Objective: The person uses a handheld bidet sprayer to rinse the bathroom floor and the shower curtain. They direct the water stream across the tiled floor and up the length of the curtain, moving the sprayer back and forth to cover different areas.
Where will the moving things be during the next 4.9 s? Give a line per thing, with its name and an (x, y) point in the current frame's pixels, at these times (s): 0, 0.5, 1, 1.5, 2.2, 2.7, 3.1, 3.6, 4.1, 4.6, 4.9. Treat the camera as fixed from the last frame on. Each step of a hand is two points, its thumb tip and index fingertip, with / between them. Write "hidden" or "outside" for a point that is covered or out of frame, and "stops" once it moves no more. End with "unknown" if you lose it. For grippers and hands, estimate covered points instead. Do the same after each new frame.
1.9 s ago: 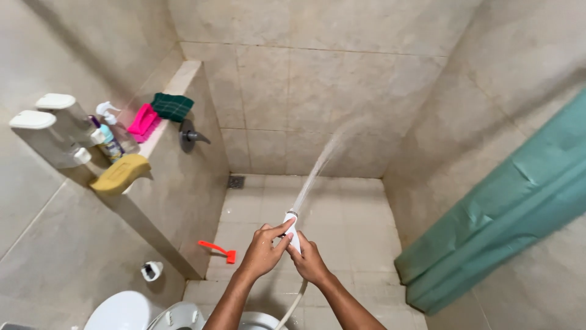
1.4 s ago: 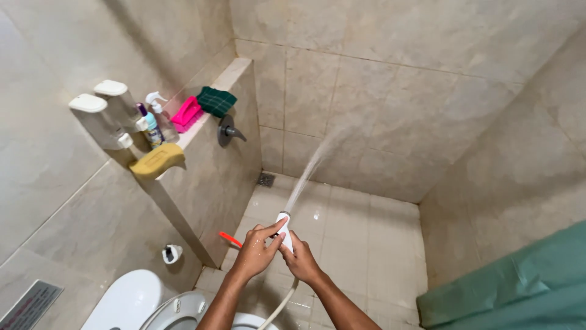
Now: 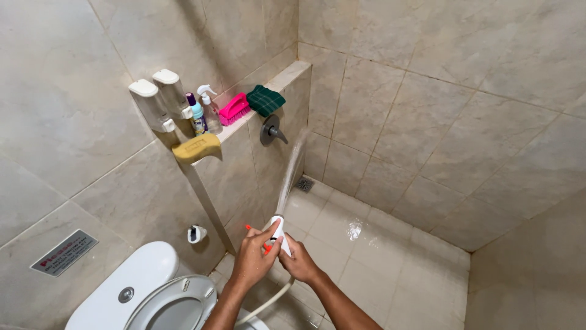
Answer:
white handheld bidet sprayer: (279, 234) (269, 228) (275, 230) (291, 238) (314, 248) (332, 270) (327, 303) outside outside (323, 319) (329, 312)
left hand: (280, 241)/(278, 220) (273, 238)/(268, 215) (278, 243)/(274, 220) (290, 247)/(289, 226) (313, 257)/(313, 237) (331, 279)/(333, 260) (323, 312)/(329, 291) outside/(323, 319) outside/(321, 322) outside/(322, 313) (316, 329)/(327, 306)
right hand: (276, 246)/(271, 236) (267, 240)/(263, 232) (273, 244)/(268, 234) (286, 251)/(281, 241) (308, 261)/(303, 256) (323, 282)/(322, 282) (317, 317)/(319, 309) outside/(308, 327) outside/(314, 329) (312, 325)/(325, 314) (319, 318)/(334, 308)

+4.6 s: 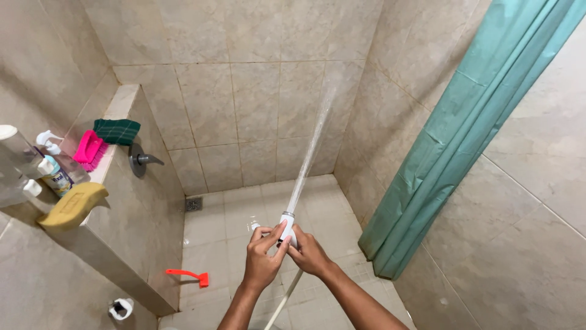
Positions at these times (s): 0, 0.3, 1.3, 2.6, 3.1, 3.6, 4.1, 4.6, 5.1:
white handheld bidet sprayer: (287, 229) (288, 222) (275, 213) (215, 228) (197, 237) (205, 232) (240, 220) (273, 221) (279, 227)
left hand: (289, 240)/(285, 220) (289, 233)/(286, 213) (277, 223)/(271, 204) (221, 239)/(206, 225) (205, 245)/(188, 234) (211, 241)/(195, 229) (243, 229)/(229, 214) (281, 232)/(270, 219) (289, 236)/(280, 226)
right hand: (284, 243)/(286, 231) (284, 236)/(288, 223) (272, 227)/(273, 215) (221, 244)/(220, 228) (206, 253)/(203, 239) (212, 248)/(210, 236) (244, 237)/(238, 223) (267, 240)/(267, 225) (293, 246)/(287, 233)

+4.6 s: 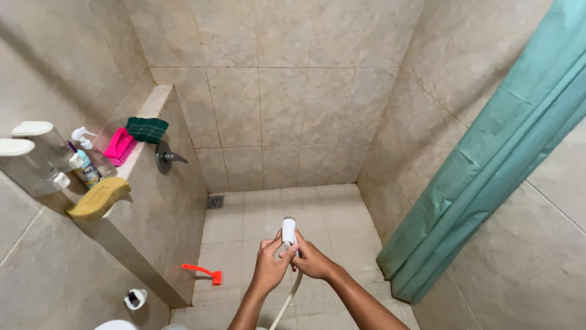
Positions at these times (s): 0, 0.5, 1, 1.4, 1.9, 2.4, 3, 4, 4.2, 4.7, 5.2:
white handheld bidet sprayer: (289, 235) (295, 242) (306, 259) (309, 266) (285, 264) (256, 268) (279, 268) (333, 279) (343, 283) (373, 303) outside
left hand: (296, 248)/(287, 232) (304, 253)/(296, 241) (315, 272)/(308, 253) (312, 281)/(312, 263) (288, 275)/(284, 258) (261, 279)/(255, 263) (285, 279)/(279, 266) (336, 290)/(333, 276) (345, 296)/(342, 282) (374, 317)/(371, 299) outside
right hand: (281, 255)/(283, 238) (308, 263)/(302, 248) (317, 278)/(311, 253) (314, 281)/(308, 257) (289, 274)/(283, 252) (263, 278)/(255, 257) (287, 277)/(281, 257) (339, 289)/(337, 268) (349, 294)/(347, 273) (379, 317)/(379, 292) outside/(399, 327)

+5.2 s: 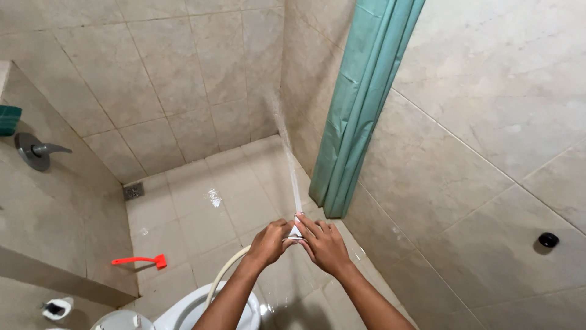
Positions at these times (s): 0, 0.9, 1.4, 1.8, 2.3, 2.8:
white handheld bidet sprayer: (296, 231) (290, 216) (270, 190) (239, 177) (195, 172) (173, 169)
left hand: (296, 243)/(295, 229) (286, 225)/(290, 208) (269, 201)/(269, 187) (240, 189)/(238, 171) (198, 184)/(194, 164) (179, 181)/(169, 161)
right hand: (301, 241)/(297, 221) (295, 225)/(291, 209) (277, 200)/(270, 184) (248, 185)/(238, 171) (206, 178)/(192, 165) (190, 170)/(168, 161)

